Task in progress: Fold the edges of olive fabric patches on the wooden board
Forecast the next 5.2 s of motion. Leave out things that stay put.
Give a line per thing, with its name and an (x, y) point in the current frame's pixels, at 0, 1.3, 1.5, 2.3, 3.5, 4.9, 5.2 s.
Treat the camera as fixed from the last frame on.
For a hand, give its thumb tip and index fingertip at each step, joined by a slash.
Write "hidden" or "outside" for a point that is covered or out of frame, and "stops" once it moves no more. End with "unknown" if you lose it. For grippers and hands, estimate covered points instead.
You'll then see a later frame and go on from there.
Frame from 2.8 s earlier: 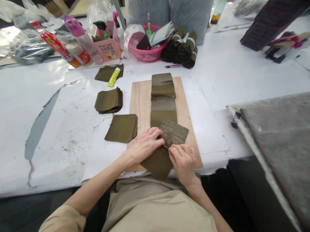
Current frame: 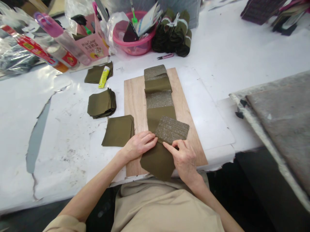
olive fabric patch: (158, 160) (158, 159) (161, 161) (163, 162) (165, 163) (162, 163) (160, 167)
left hand: (153, 142)/(157, 141) (149, 143)/(155, 138) (155, 149)/(162, 141) (158, 150)/(165, 143) (164, 155)/(174, 148) (162, 149)/(166, 143) (165, 151)/(166, 148)
right hand: (171, 148)/(164, 143) (170, 148)/(162, 143) (170, 148)/(164, 143) (178, 151)/(173, 147) (182, 155)/(177, 150) (173, 149)/(175, 151) (171, 151)/(173, 155)

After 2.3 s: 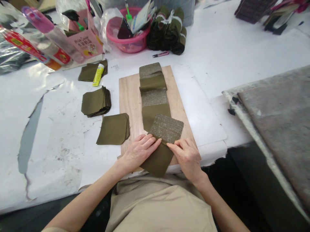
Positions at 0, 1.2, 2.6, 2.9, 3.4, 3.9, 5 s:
olive fabric patch: (158, 159) (159, 159) (157, 159) (156, 162) (130, 135) (116, 128) (111, 129)
left hand: (153, 147)/(160, 140) (159, 152)/(169, 145) (157, 146)/(161, 140) (159, 148)/(160, 144) (112, 129)/(115, 131) (100, 129)/(102, 126) (154, 140)/(154, 135)
right hand: (172, 147)/(167, 144) (176, 151)/(171, 146) (168, 146)/(169, 148) (165, 147)/(167, 151) (167, 150)/(165, 145) (165, 149)/(164, 145) (167, 144)/(166, 142)

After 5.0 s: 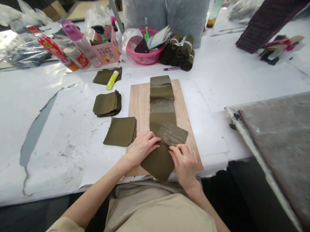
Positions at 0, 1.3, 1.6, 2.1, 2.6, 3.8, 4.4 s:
left hand: (159, 146)/(159, 141) (161, 144)/(157, 144) (160, 145)/(154, 143) (160, 147)/(160, 144) (159, 145)/(159, 144) (153, 141)/(157, 141) (152, 143)/(157, 141)
right hand: (171, 151)/(171, 148) (171, 153)/(172, 151) (174, 153)/(176, 155) (174, 153)/(175, 153) (170, 151)/(171, 150) (170, 149)/(164, 144) (170, 150)/(163, 143)

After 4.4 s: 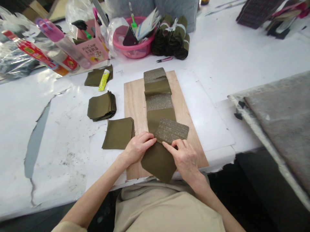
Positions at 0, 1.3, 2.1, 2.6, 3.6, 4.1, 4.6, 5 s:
olive fabric patch: (159, 161) (159, 161) (159, 161) (161, 162) (164, 163) stops
left hand: (152, 143)/(157, 141) (151, 143)/(156, 140) (150, 144)/(156, 140) (154, 148)/(160, 140) (157, 151)/(166, 143) (161, 153)/(169, 145) (164, 155)/(172, 146) (165, 157)/(175, 148)
right hand: (172, 148)/(164, 142) (171, 148)/(163, 142) (171, 148)/(163, 143) (170, 149)/(163, 143) (176, 151)/(171, 146) (179, 152)/(173, 147) (182, 154)/(176, 149) (185, 155)/(178, 150)

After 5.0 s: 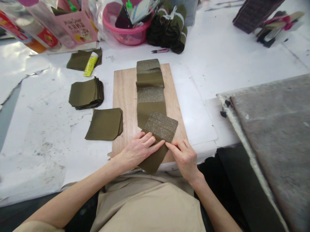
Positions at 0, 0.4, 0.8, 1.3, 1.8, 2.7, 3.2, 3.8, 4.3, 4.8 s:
olive fabric patch: (153, 156) (153, 156) (153, 156) (153, 157) (153, 155) (151, 157) (125, 129) (110, 124) (107, 125) (103, 124)
left hand: (153, 149)/(163, 141) (153, 149)/(164, 142) (153, 149)/(165, 142) (155, 149)/(167, 144) (149, 145)/(157, 138) (153, 144)/(154, 141) (99, 123)/(103, 125) (90, 123)/(92, 118) (91, 123)/(88, 116) (148, 138)/(149, 133)
right hand: (171, 148)/(166, 143) (171, 148)/(168, 144) (171, 149)/(167, 145) (174, 151)/(169, 146) (172, 150)/(165, 143) (161, 145)/(163, 148) unknown

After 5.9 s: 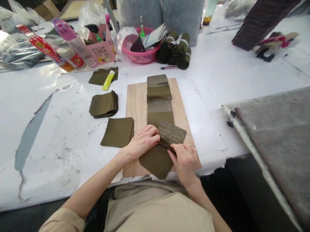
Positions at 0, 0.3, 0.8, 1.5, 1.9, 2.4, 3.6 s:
left hand: (160, 142)/(156, 141) (158, 142)/(152, 140) (157, 139)/(156, 139) (152, 140)/(157, 140) (152, 139)/(157, 138) (151, 140)/(156, 139) (152, 142)/(156, 139)
right hand: (170, 150)/(171, 147) (173, 152)/(176, 152) (168, 147)/(169, 148) (169, 147)/(163, 142) stops

